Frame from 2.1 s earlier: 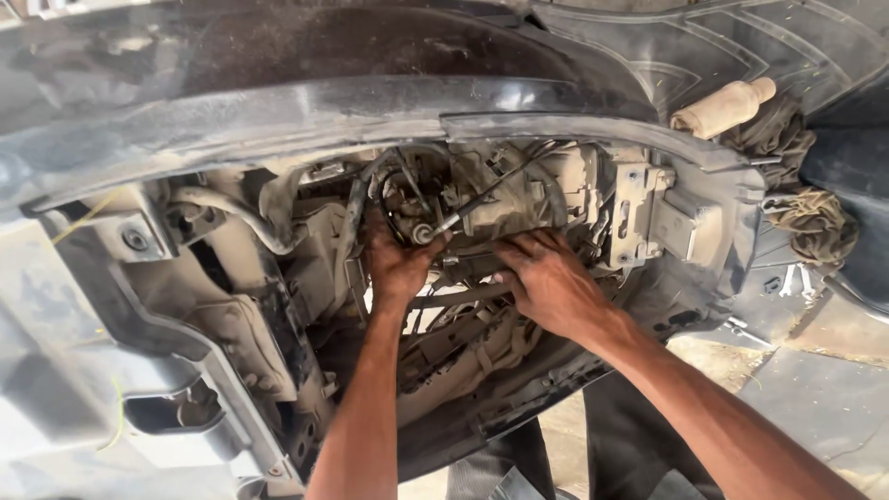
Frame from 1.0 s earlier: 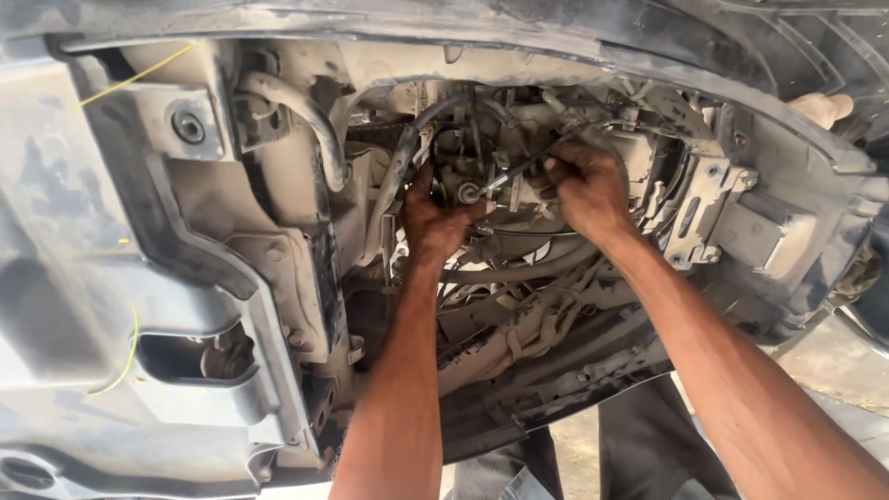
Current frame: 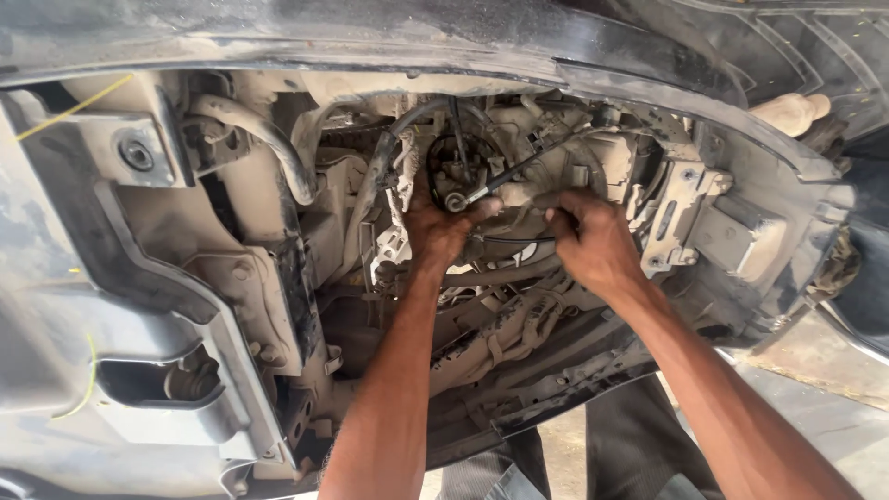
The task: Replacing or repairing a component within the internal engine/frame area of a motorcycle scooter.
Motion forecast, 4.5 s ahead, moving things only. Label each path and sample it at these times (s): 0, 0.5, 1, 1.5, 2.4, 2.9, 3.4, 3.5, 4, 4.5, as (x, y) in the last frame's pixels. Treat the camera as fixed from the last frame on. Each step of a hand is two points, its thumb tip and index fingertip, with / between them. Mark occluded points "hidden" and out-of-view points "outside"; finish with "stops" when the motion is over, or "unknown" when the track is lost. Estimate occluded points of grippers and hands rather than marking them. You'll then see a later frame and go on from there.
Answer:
left hand: (476, 190)/(444, 159) (490, 197)/(417, 168) (451, 215)/(435, 189) (422, 190)/(406, 161) (452, 191)/(448, 185) (454, 184)/(450, 180) (455, 181)/(442, 171) (453, 175)/(452, 163) (455, 174)/(464, 168) (455, 174)/(460, 167)
right hand: (558, 212)/(537, 206) (564, 226)/(554, 209) (569, 223)/(564, 207) (642, 268)/(638, 250) (716, 258)/(711, 256) (805, 277)/(804, 259) (528, 184)/(522, 164) (527, 176)/(524, 159) (522, 176)/(519, 163) (512, 173)/(514, 165)

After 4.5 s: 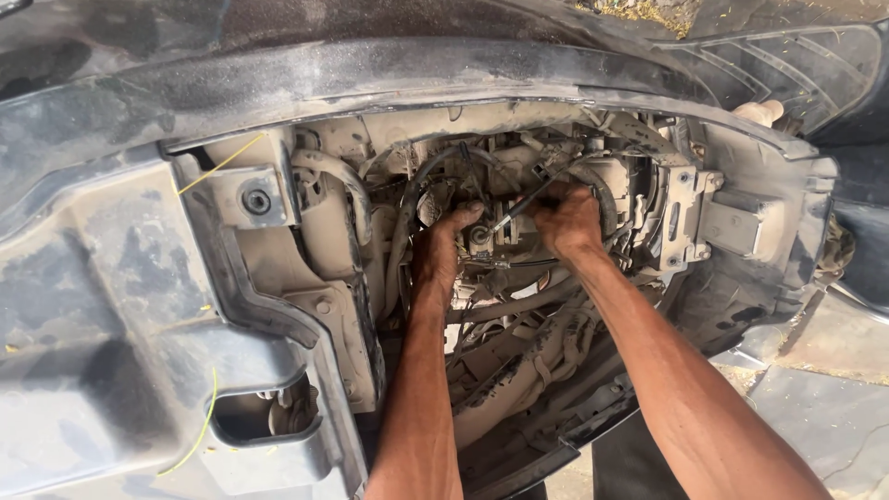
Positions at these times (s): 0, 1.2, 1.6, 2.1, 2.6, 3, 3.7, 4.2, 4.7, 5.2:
left hand: (475, 213)/(474, 209) (466, 214)/(472, 204) (467, 214)/(476, 203) (475, 211)/(466, 202) (468, 210)/(477, 200) (467, 210)/(474, 199) (462, 221)/(462, 218) (475, 218)/(467, 219) (479, 220)/(472, 228) (461, 227)/(449, 233)
right hand: (523, 207)/(523, 200) (515, 188)/(532, 211) (518, 189)/(525, 208) (513, 192)/(542, 217) (517, 192)/(525, 200) (519, 197)/(524, 197) (540, 231)/(549, 225) (761, 242)/(756, 236) (737, 214)/(731, 205) (728, 217)/(728, 218)

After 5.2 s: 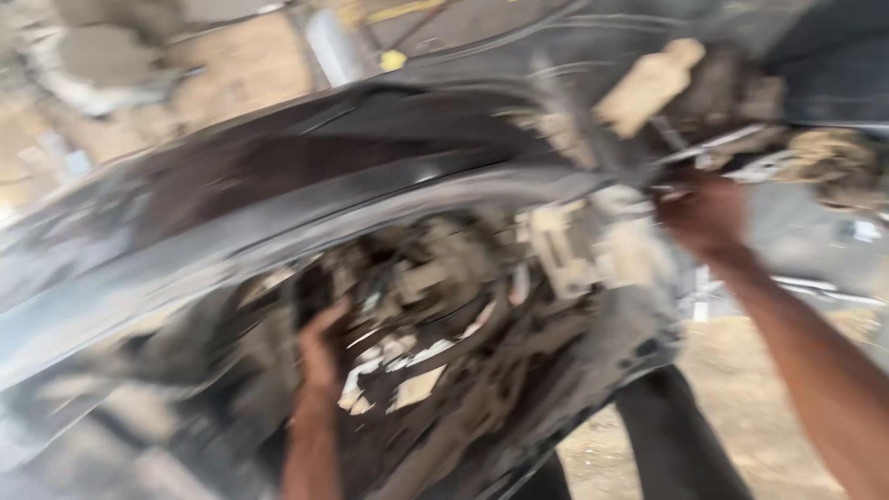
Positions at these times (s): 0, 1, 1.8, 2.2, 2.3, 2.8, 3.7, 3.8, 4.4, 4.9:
dusty carburetor with cable: (354, 289) (351, 298) (339, 308) (350, 294) (351, 299) (350, 301) (352, 298) (358, 304) (364, 296) (361, 295)
left hand: (338, 304)/(355, 298) (343, 299)/(366, 280) (331, 301)/(350, 284) (341, 291)/(360, 279) (342, 293)/(364, 277) (342, 296)/(360, 280) (344, 298)/(362, 285) (347, 300)/(369, 283) (347, 299)/(373, 277) (341, 297)/(365, 278)
right hand: (659, 191)/(662, 191) (414, 304)/(414, 297) (425, 295)/(437, 282) (411, 298)/(424, 287) (404, 301)/(418, 292) (405, 298)/(413, 295) (450, 315)/(429, 303) (446, 311)/(434, 301) (418, 295)/(425, 283) (446, 288)/(460, 285)

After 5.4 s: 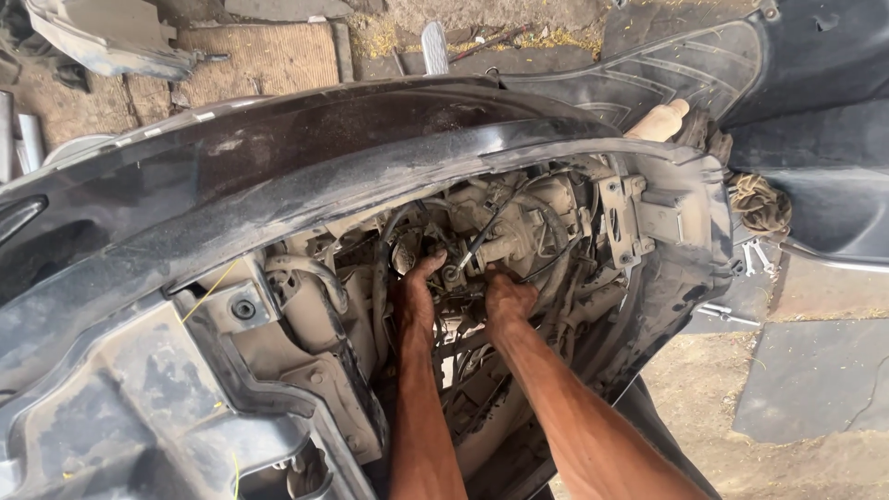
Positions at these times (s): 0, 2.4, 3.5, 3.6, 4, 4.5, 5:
long steel wrench: hidden (876, 152) (549, 281) (539, 277) (523, 300) (535, 235) (563, 256)
left hand: (437, 261)/(442, 252) (491, 418)/(453, 407) (92, 387)/outside (75, 384)/outside (38, 398)/outside (37, 382)/outside (46, 384)/outside
right hand: (492, 283)/(494, 286) outside (567, 292)/(559, 279) (554, 284)/(555, 274) (529, 309)/(511, 293) (505, 245)/(508, 249) (524, 260)/(535, 268)

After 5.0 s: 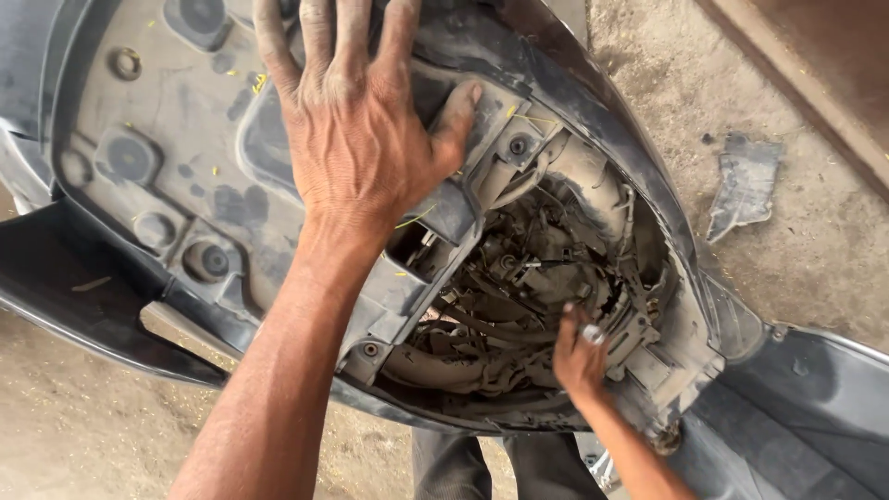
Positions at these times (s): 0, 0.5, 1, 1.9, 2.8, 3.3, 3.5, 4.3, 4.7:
long steel wrench: (592, 335) (570, 347) (624, 289) (556, 361) (621, 297) (555, 366) (614, 275) (590, 345) (608, 296)
left hand: (473, 86)/outside (476, 88)/outside (477, 95)/outside (471, 89)/outside (474, 96)/outside (469, 92)/outside (471, 91)/(409, 3) (466, 92)/outside (475, 93)/outside
right hand: (571, 312)/(561, 324) (555, 318)/(545, 321) (590, 276)/(588, 296) (536, 331)/(532, 330) (585, 270)/(584, 299) (542, 327)/(534, 331) (591, 286)/(595, 313) (563, 310)/(560, 309) (579, 295)/(581, 292)

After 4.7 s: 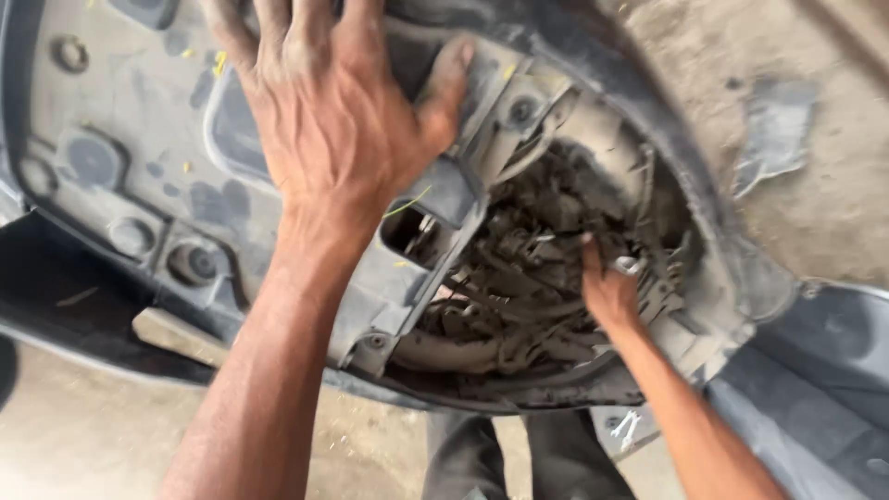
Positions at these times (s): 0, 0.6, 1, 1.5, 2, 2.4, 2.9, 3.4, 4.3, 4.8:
long steel wrench: (625, 265) (586, 330) (618, 290) (606, 324) (579, 321) (568, 329) (656, 262) (669, 226) (620, 297) (560, 333)
left hand: (461, 54)/outside (461, 52)/outside (455, 49)/outside (456, 60)/outside (450, 60)/outside (470, 54)/outside (453, 64)/outside (451, 71)/outside (454, 57)/outside (459, 53)/outside
right hand: (594, 265)/(597, 262) (563, 294)/(557, 308) (579, 256)/(580, 288) (587, 278)/(585, 288) (554, 287)/(552, 271) (562, 291)/(558, 284) (615, 234)/(605, 248) (626, 205)/(623, 237) (594, 283)/(597, 262) (549, 300)/(548, 270)

